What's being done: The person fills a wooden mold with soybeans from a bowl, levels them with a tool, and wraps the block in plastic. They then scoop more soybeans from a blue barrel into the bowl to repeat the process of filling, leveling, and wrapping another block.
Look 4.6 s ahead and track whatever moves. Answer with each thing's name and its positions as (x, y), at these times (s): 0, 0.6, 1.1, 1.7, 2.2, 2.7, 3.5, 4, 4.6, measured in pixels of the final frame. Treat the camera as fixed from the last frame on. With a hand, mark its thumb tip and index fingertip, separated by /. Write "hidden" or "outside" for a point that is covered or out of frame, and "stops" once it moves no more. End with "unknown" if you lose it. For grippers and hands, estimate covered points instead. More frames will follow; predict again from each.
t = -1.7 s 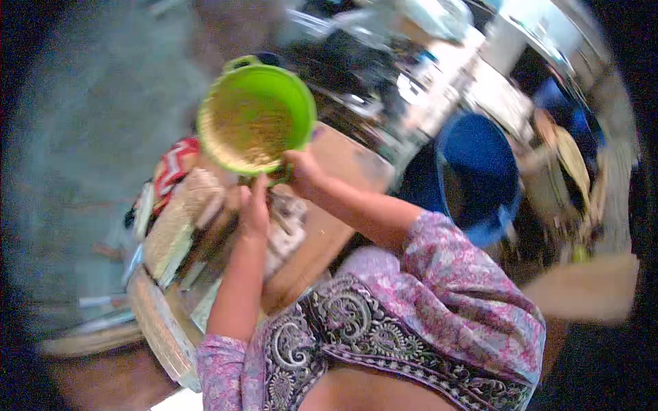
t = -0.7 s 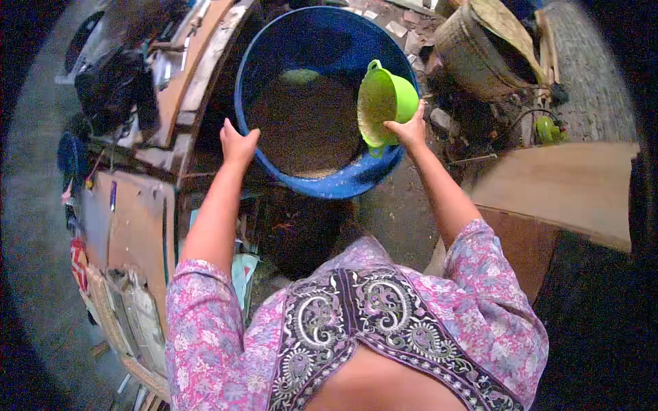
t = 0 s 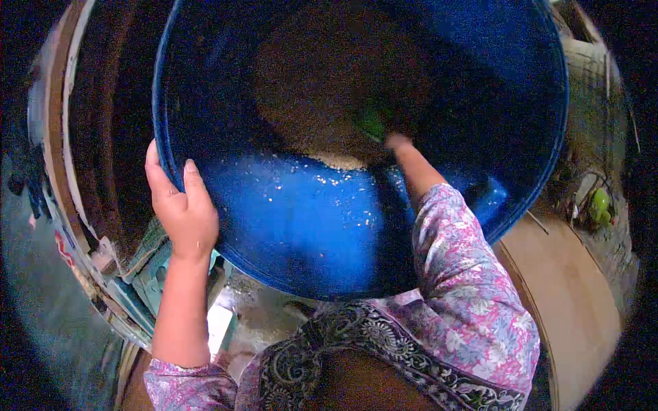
green plastic colander bowl: (372, 119) (329, 148) (402, 163) outside (370, 391) hidden outside outside outside
left hand: (185, 161)/(161, 136) (180, 167)/(153, 139) (182, 167)/(147, 140) (304, 390)/(320, 373) (270, 388)/(272, 367) outside outside outside outside/(140, 407)
right hand: (381, 142)/(386, 133) (371, 147)/(351, 107) (452, 211)/(453, 153) unknown

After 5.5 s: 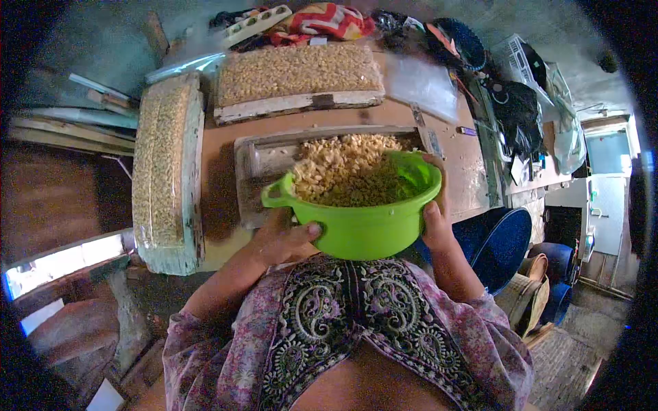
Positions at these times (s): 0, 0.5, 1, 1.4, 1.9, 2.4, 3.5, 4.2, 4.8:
green plastic colander bowl: (360, 203) (325, 210) (315, 209) (356, 201) (404, 194) (429, 189) (287, 144) (242, 191) (212, 204)
left hand: (314, 218)/(325, 196) (280, 223)/(285, 192) (275, 222)/(275, 190) (308, 205)/(315, 191) (383, 199)/(372, 180) (410, 194)/(412, 182) (264, 180)/(239, 157) (231, 230)/(216, 208) (206, 238)/(183, 223)
right hand: (423, 198)/(427, 153) (384, 195)/(395, 151) (375, 202)/(387, 155) (414, 196)/(425, 153) (460, 198)/(457, 164) (479, 192)/(472, 161) (299, 141)/(295, 141) (238, 139)/(226, 145) (273, 128)/(268, 127)

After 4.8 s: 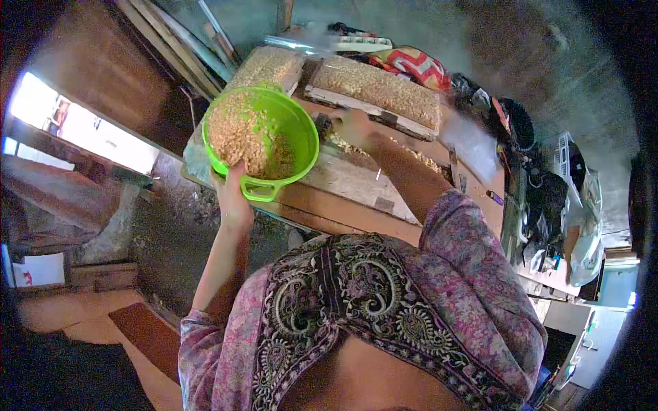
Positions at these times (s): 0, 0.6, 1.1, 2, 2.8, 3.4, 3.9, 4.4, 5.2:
green plastic colander bowl: (260, 141) (246, 147) (246, 150) (250, 148) (261, 144) (260, 144) (264, 143) (269, 147) (275, 157)
left hand: (241, 159)/(227, 145) (223, 168)/(212, 154) (223, 171)/(213, 158) (228, 168)/(218, 157) (227, 165)/(230, 154) (231, 166)/(231, 152) (231, 166)/(237, 153) (232, 167)/(238, 157) (228, 181)/(234, 167)
right hand: (334, 119)/(330, 117) (345, 129)/(340, 119) (337, 115)/(333, 108) (337, 132)/(331, 124) (368, 135)/(365, 131) (377, 149)/(374, 142) (376, 140)/(374, 139) (362, 147)/(361, 138) (422, 177)/(423, 163)

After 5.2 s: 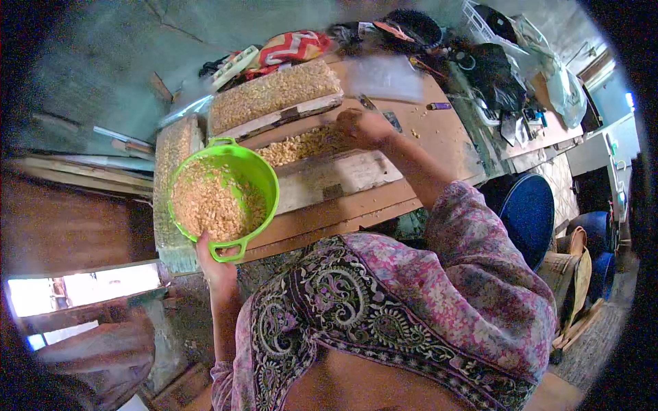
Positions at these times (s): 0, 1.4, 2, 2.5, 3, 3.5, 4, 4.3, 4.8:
green plastic colander bowl: (223, 197) (223, 203) (226, 202) (226, 202) (221, 165) (247, 169) (280, 176) stops
flat narrow leveling stick: (371, 107) (371, 107) (376, 125) (381, 131) (386, 136) stops
left hand: (201, 233)/(203, 221) (194, 239)/(201, 230) (193, 241)/(200, 226) (194, 240)/(200, 226) (188, 207)/(199, 194) (228, 196)/(222, 168) (254, 204)/(246, 190) (245, 212)/(253, 200) (242, 210)/(248, 197)
right hand: (345, 135)/(340, 124) (358, 143)/(355, 139) (387, 140)/(389, 140) (390, 136)/(392, 132) (381, 108)/(383, 95) (259, 189)/(266, 194) (282, 147)/(261, 153) (345, 98)/(329, 103) (368, 104)/(364, 109)

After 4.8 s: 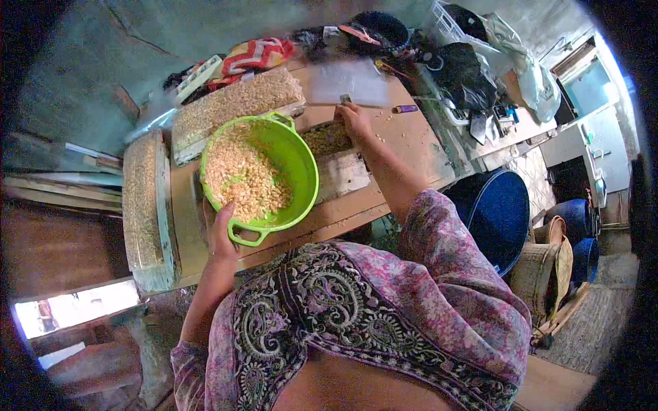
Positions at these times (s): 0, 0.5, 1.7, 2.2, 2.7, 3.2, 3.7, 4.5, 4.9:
green plastic colander bowl: (259, 175) (258, 173) (256, 175) (257, 174) (259, 174) (305, 115) (408, 85) (395, 81) (395, 81)
flat narrow leveling stick: (349, 113) (349, 113) (349, 113) (349, 113) (349, 113) (349, 113) (349, 113) (350, 134) (328, 156)
clear plastic mold liner sheet: (331, 152) (331, 152) (331, 152) (331, 152) (331, 152) (307, 157) (289, 160) (282, 161) (276, 163)
left hand: (224, 202)/(229, 191) (222, 203)/(229, 193) (220, 201)/(227, 193) (221, 199)/(230, 191) (224, 202)/(229, 196) (259, 137)/(266, 126) (277, 189)/(271, 153) (230, 171)/(207, 153) (220, 172)/(199, 158)
right hand: (339, 104)/(335, 108) (274, 150)/(269, 144) (339, 121)/(341, 123) (345, 129)/(347, 129) (274, 158)/(265, 152) (353, 122)/(351, 114) (422, 86)/(425, 87) (361, 144)/(370, 136) (351, 168)/(350, 162)

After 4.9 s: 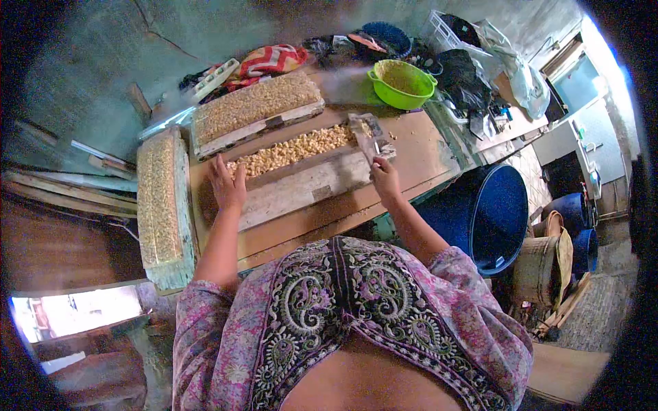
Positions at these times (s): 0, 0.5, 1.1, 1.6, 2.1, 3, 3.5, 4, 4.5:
flat narrow leveling stick: (364, 142) (331, 154) (229, 188) (299, 154) (400, 129) (408, 129) stops
clear plastic mold liner sheet: (298, 159) (291, 161) (293, 159) (292, 156) (309, 152) (313, 151) (307, 150) stops
left hand: (242, 167)/(220, 153) (223, 169)/(217, 162) (224, 175)/(212, 166) (234, 169)/(218, 158) (248, 168)/(229, 156) (257, 165)/(236, 154) (267, 164)/(244, 150) (281, 165)/(261, 144) (242, 180)/(239, 171)
right hand: (371, 162)/(369, 157) (342, 171)/(342, 166) (256, 204)/(257, 195) (318, 176)/(318, 168) (405, 140)/(407, 133) (378, 139)/(366, 117) (362, 139)/(353, 120) (357, 149)/(344, 122) (374, 140)/(367, 128)

